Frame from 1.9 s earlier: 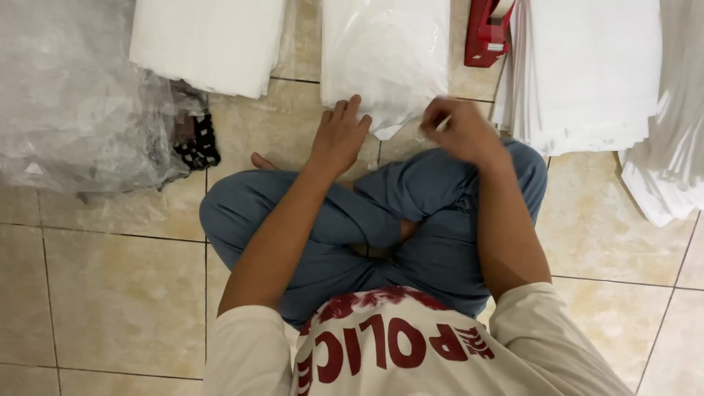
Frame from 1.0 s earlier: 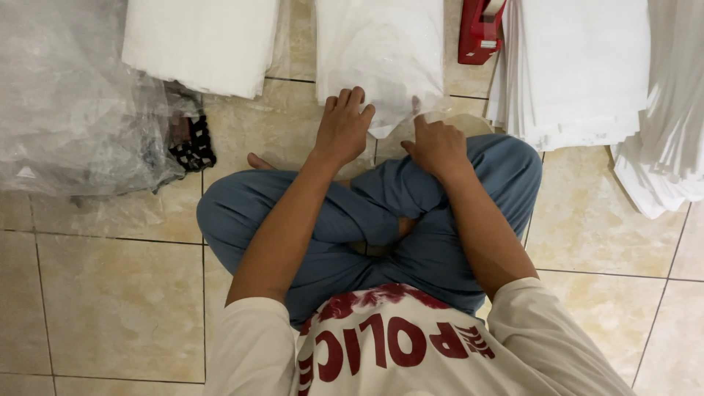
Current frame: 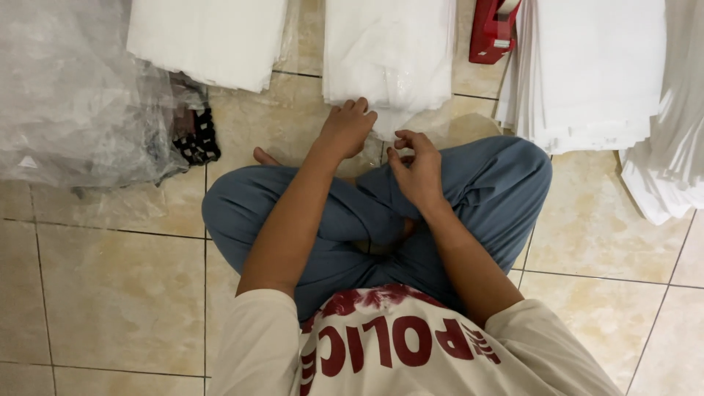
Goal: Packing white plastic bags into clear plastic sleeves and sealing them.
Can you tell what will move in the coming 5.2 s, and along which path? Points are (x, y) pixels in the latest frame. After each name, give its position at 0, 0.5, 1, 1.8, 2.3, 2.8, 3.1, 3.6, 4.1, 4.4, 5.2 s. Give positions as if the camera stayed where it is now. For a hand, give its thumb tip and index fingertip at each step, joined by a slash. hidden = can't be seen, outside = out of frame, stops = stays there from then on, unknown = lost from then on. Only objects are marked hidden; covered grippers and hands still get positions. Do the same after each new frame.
left hand: (356, 130)/(364, 129) (360, 135)/(375, 115) (359, 131)/(372, 114) (378, 134)/(371, 113) (353, 118)/(353, 117) (356, 104)/(359, 99) (355, 102)/(354, 102) (358, 102)/(356, 103) (358, 102)/(356, 103) (357, 103)/(355, 104) (352, 94)/(352, 95)
right hand: (391, 148)/(397, 135) (377, 159)/(378, 158) (377, 153)/(379, 159) (385, 127)/(385, 120) (389, 110)/(385, 107) (397, 113)/(389, 105) (392, 125)/(390, 108) (393, 121)/(379, 109) (389, 119)/(382, 114) (390, 115)/(390, 116) (383, 141)/(406, 104)

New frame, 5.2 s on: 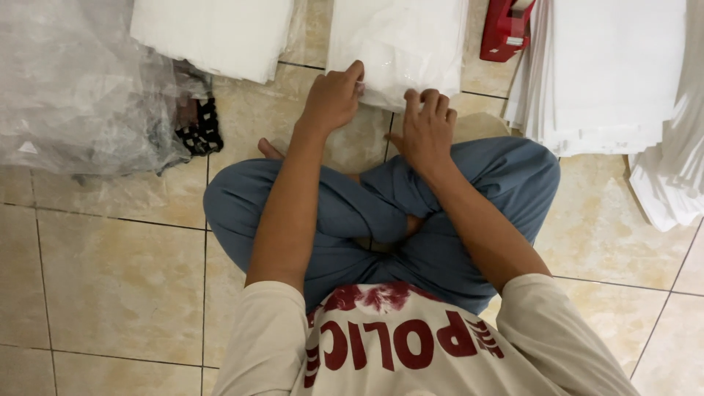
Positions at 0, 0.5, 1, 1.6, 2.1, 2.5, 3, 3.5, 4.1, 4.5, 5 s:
left hand: (357, 86)/(357, 87) (346, 78)/(342, 85) (350, 76)/(333, 85) (351, 68)/(325, 85) (335, 57)/(312, 75) (343, 53)/(327, 74) (345, 59)/(318, 76) (368, 84)/(341, 92) (358, 79)/(336, 88) (362, 80)/(339, 83) (367, 96)/(352, 72)
right hand: (387, 136)/(412, 98) (442, 102)/(434, 82) (463, 69)/(455, 67) (464, 79)/(454, 69) (441, 100)/(447, 63) (450, 86)/(454, 90) (456, 69)/(461, 79) (456, 75)/(463, 90) (454, 93)/(436, 65) (385, 104)/(399, 78) (397, 86)/(404, 84)

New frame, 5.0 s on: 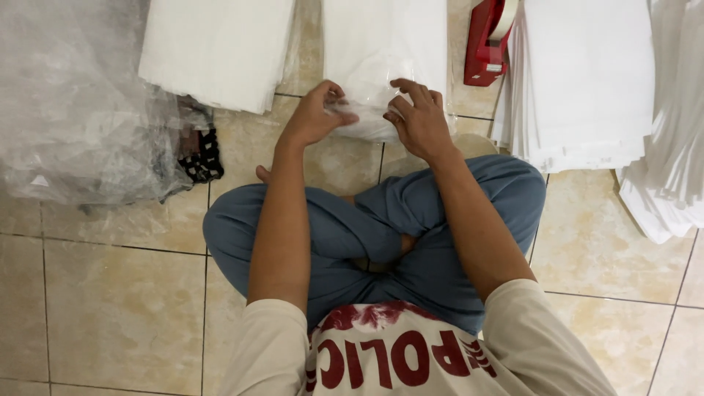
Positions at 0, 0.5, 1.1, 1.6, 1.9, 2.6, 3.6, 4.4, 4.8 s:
stack of white bags in a clear plastic sleeve: (385, 66) (384, 57) (384, 57) (385, 51) (386, 44) (382, 45) (382, 48) stops
left hand: (358, 122)/(344, 101) (346, 115)/(341, 107) (391, 128)/(389, 113) (409, 146)/(388, 102) (404, 137)/(390, 95) (403, 133)/(389, 90) (403, 132)/(389, 91) unknown
right hand: (386, 113)/(393, 111) (386, 106)/(391, 108) (389, 109)/(387, 105) (462, 55)/(459, 52) (492, 63)/(504, 61) (500, 42)/(494, 51) (491, 69)/(494, 78) (487, 76)/(487, 83) (495, 69)/(492, 72)

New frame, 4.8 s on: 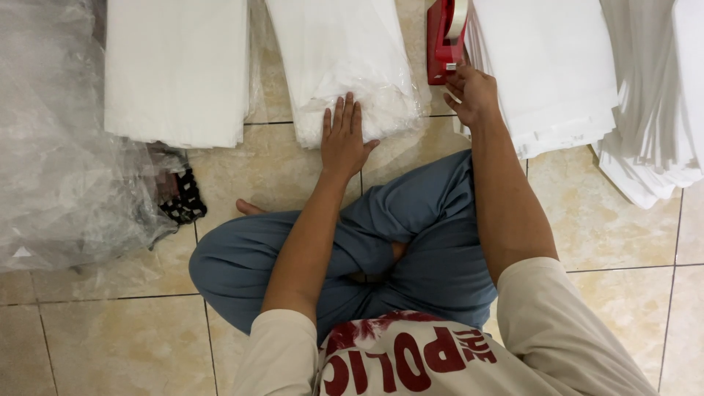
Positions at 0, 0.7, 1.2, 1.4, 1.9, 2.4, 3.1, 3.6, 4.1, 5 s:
stack of white bags in a clear plastic sleeve: (343, 65) (345, 67) (346, 69) (345, 73) (347, 80) (350, 81) (351, 85) (347, 88) stops
strip of clear tape: (452, 69) (454, 76) (450, 75) (442, 94) (412, 123) (389, 123) (382, 137) (381, 138) (363, 125) (368, 122)
left hand: (378, 139)/(357, 101) (379, 140)/(358, 101) (380, 141)/(357, 101) (385, 140)/(356, 100) (373, 123)/(354, 93) (344, 128)/(355, 95) (351, 112)/(349, 96) (347, 117)/(351, 124) (362, 122)/(361, 133) (361, 125)/(361, 139)
right hand: (457, 65)/(454, 69) (449, 83)/(462, 93) (444, 78)/(450, 97) (441, 91)/(439, 103) (412, 123)/(405, 129) (384, 128)/(394, 132) (381, 142)/(393, 145) (379, 143)/(389, 143) (371, 124)/(378, 124) (371, 127)/(378, 106)

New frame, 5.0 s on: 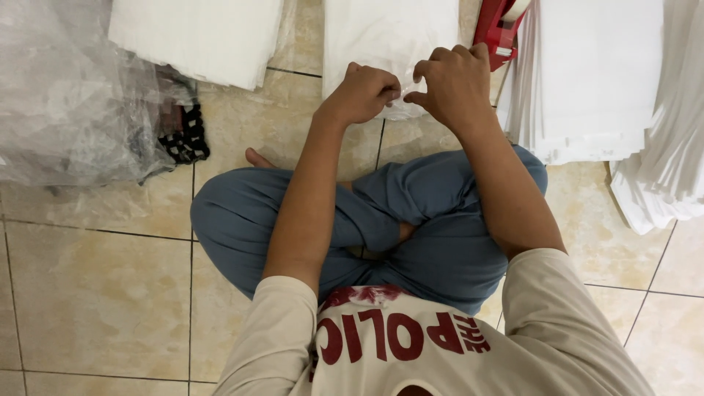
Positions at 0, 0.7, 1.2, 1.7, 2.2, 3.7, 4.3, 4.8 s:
stack of white bags in a clear plastic sleeve: (391, 51) (391, 52) (390, 38) stops
strip of clear tape: (405, 90) (412, 84) (408, 74) (401, 67) (394, 62) (392, 57) (391, 49) (389, 44)
left hand: (397, 91)/(394, 106) (390, 93)/(391, 105) (405, 99)/(391, 95) (400, 97)/(385, 98) (391, 80)/(379, 100) (391, 71)/(380, 78) (391, 78)/(390, 55) (402, 95)/(384, 59)
right hand: (406, 96)/(419, 75) (426, 79)/(426, 48) (413, 67)/(416, 45) (413, 54)/(408, 50) (396, 46)/(394, 45) (393, 43)/(396, 42) (389, 46)/(400, 25) (390, 44)/(397, 23)

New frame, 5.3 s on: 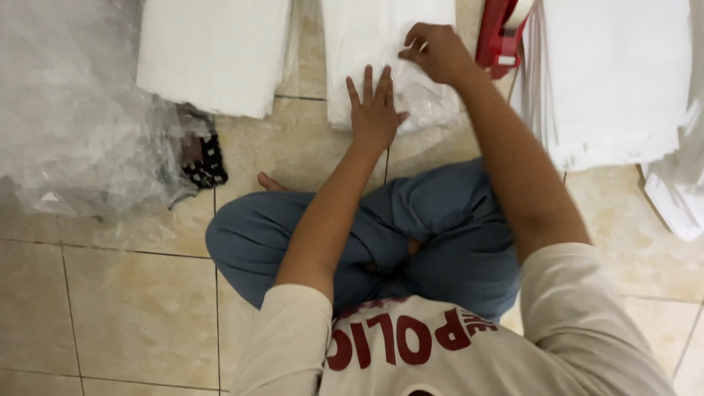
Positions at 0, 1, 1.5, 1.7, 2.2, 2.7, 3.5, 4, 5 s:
left hand: (408, 115)/(392, 78) (412, 110)/(410, 88) (419, 109)/(419, 108) (415, 108)/(416, 110) (430, 111)/(426, 110) (428, 104)/(427, 108) (441, 109)/(428, 104) (438, 109)/(425, 106) (436, 113)/(424, 107)
right hand: (398, 55)/(408, 48) (454, 112)/(455, 112) (457, 98)/(453, 101) (451, 97)/(452, 98) (452, 95)/(445, 88) (439, 103)/(438, 105) (440, 92)/(442, 97) (503, 50)/(507, 51) (519, 46)/(525, 57)

